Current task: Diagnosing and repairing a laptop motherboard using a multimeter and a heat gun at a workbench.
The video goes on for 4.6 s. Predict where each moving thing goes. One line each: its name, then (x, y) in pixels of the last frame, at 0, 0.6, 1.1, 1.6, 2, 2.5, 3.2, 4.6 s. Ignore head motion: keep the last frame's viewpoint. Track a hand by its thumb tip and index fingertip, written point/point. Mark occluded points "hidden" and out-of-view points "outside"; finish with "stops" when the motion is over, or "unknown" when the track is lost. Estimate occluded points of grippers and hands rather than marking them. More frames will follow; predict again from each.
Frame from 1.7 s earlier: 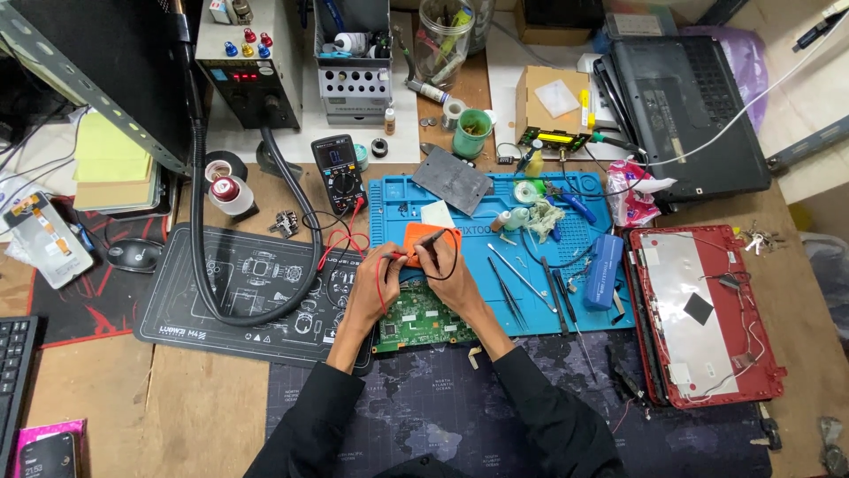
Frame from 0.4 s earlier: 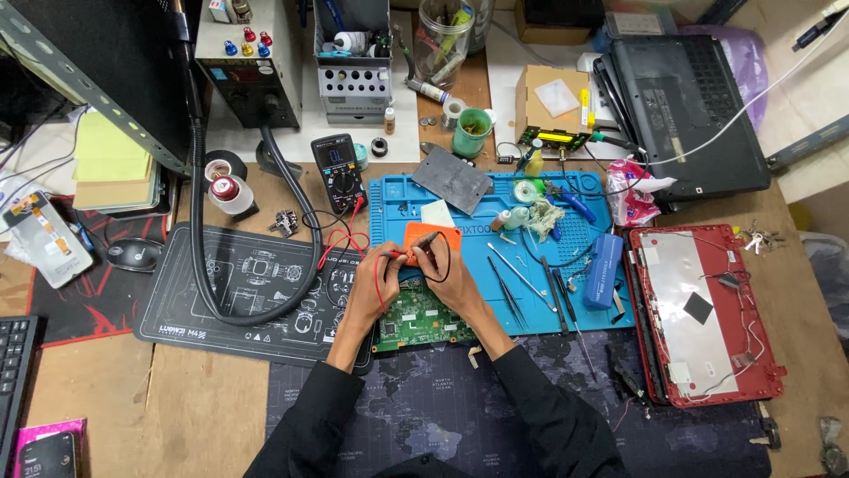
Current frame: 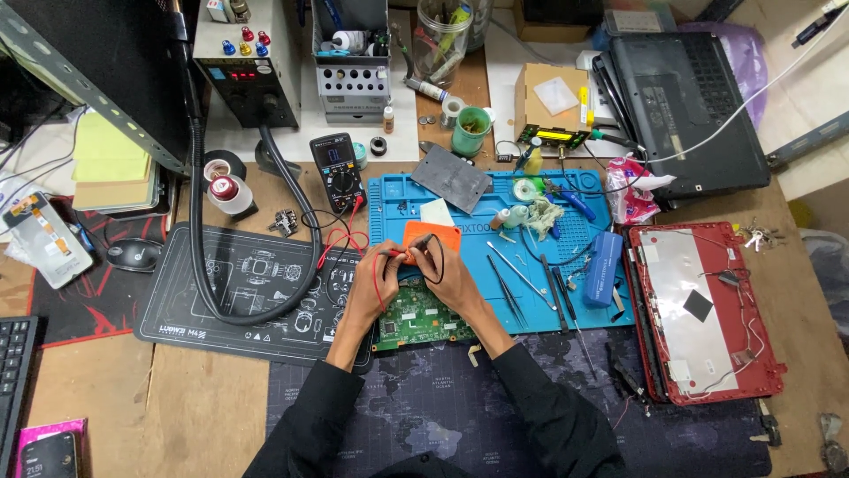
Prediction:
red multimeter probe: (393, 255) (393, 254) (399, 243) (399, 243) (397, 242) (397, 242) (386, 240) (285, 308)
black multimeter probe: (421, 243) (421, 243) (422, 240) (423, 240) (421, 239) (422, 239) (433, 238) (319, 258)
left hand: (405, 254)/(405, 254) (405, 253)/(406, 254) (411, 248)/(407, 253) (410, 248)/(406, 252) (410, 248)/(408, 251) (409, 247)/(407, 250) (401, 246)/(404, 246) (267, 298)/(315, 306)
right hand: (411, 248)/(410, 247) (414, 247)/(411, 247) (414, 245)/(412, 246) (414, 245)/(412, 248) (413, 245)/(411, 246) (413, 245)/(411, 246) (420, 244)/(417, 245) (324, 272)/(333, 271)

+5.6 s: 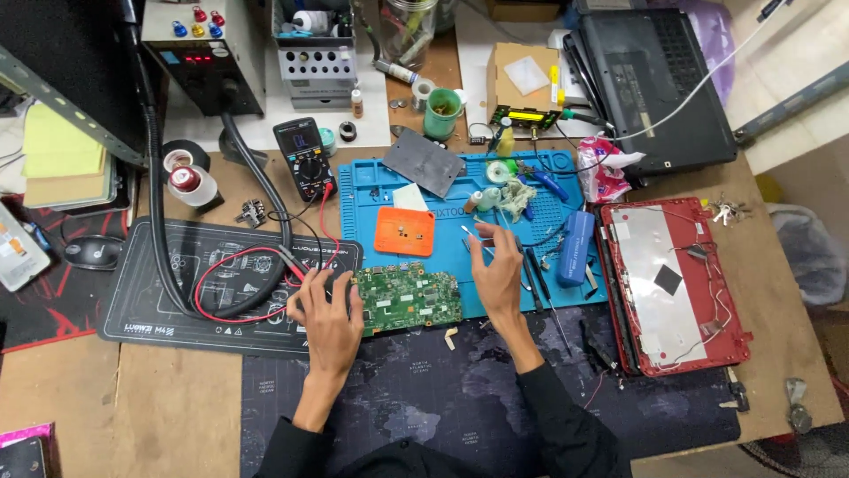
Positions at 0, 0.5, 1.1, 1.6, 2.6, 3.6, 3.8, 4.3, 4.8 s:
small amber flux bottle with white cap: (472, 203) (472, 202) (441, 243) (399, 271) stops
right hand: (473, 237)/(476, 227) (465, 212)/(481, 202) (428, 251)/(436, 242) (396, 277)/(395, 265) stops

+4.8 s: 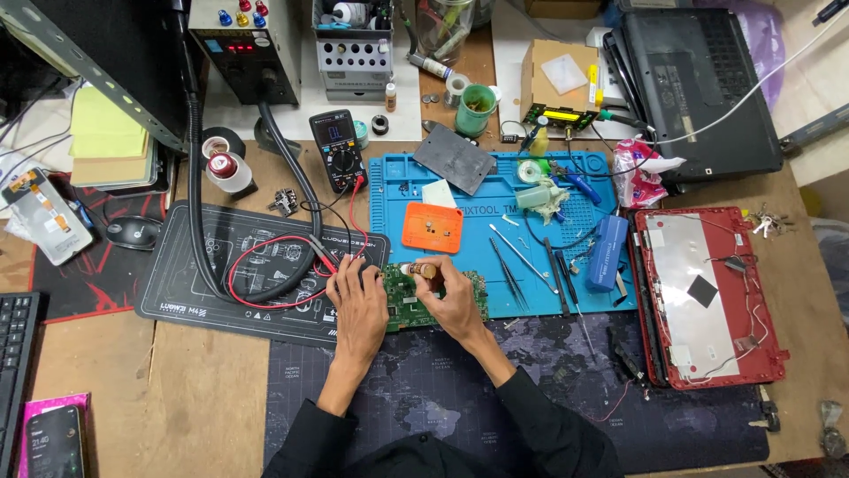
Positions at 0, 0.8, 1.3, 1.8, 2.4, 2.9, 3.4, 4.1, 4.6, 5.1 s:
small amber flux bottle with white cap: (422, 270) (420, 271) (421, 270) (422, 273) (421, 274) (422, 275) (423, 272) (424, 274) (440, 268) (530, 224)
left hand: (378, 281)/(376, 275) (378, 280)/(376, 275) (378, 280)/(376, 275) (378, 280)/(376, 274) (378, 281)/(376, 275) (378, 281)/(376, 275) (378, 280)/(376, 276) (378, 281)/(376, 276) (381, 281)/(377, 275) (406, 293)/(401, 271)
right hand: (418, 277)/(419, 264) (417, 279)/(416, 266) (418, 277)/(419, 265) (417, 279)/(417, 267) (417, 279)/(417, 269) (416, 280)/(417, 271) (419, 277)/(419, 267) (418, 278)/(418, 269) (438, 272)/(442, 261) (526, 232)/(528, 220)

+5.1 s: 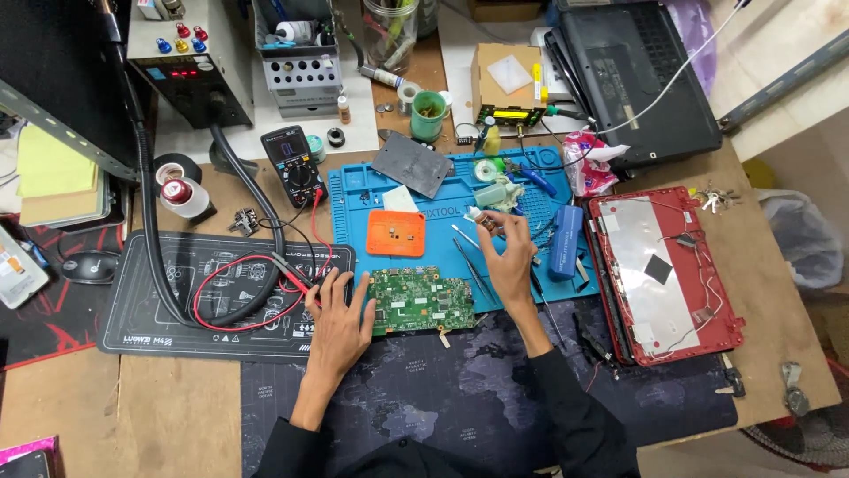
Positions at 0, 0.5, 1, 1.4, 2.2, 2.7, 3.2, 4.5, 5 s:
red multimeter probe: (291, 276) (291, 276) (291, 276) (286, 273) (380, 217) (360, 145) (359, 160) (357, 176) (357, 176)
black multimeter probe: (292, 268) (292, 268) (292, 268) (290, 267) (391, 195) (365, 148) (352, 166) (349, 178) (349, 178)
black heat gun wand with hose: (125, 82) (125, 82) (125, 82) (125, 82) (125, 82) (125, 82) (125, 82) (112, 72) (111, 69)
left hand: (373, 301)/(366, 279) (379, 301)/(368, 275) (310, 304)/(315, 292) (275, 313)/(280, 300) (269, 259)/(274, 250) (225, 171)/(213, 140) (247, 178)/(251, 160) (138, 162)/(117, 151) (115, 126)/(118, 128)
right hand: (482, 229)/(483, 217) (484, 234)/(493, 222) (420, 277)/(418, 268) (286, 286)/(286, 262) (363, 198)/(358, 192) (361, 155)/(354, 137) (350, 177)/(354, 142) (180, 225)/(173, 180) (158, 230)/(176, 171)

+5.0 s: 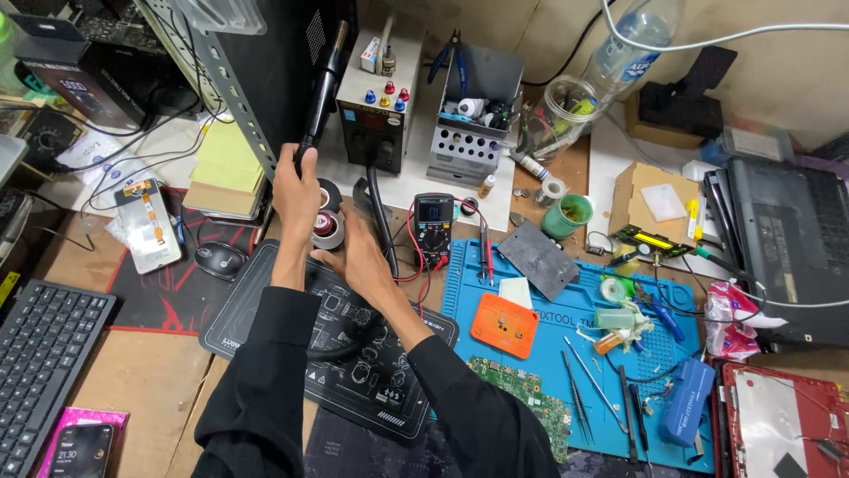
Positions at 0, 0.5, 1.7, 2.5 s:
black heat gun wand with hose: (322, 100) (332, 112) (492, 428) (482, 418)
left hand: (308, 149)/(306, 149) (304, 179)/(301, 174) (405, 435)/(455, 431) (454, 394)/(449, 384)
right hand: (309, 253)/(340, 202) (349, 253)/(361, 215) (493, 428)/(496, 392) (535, 407)/(538, 371)

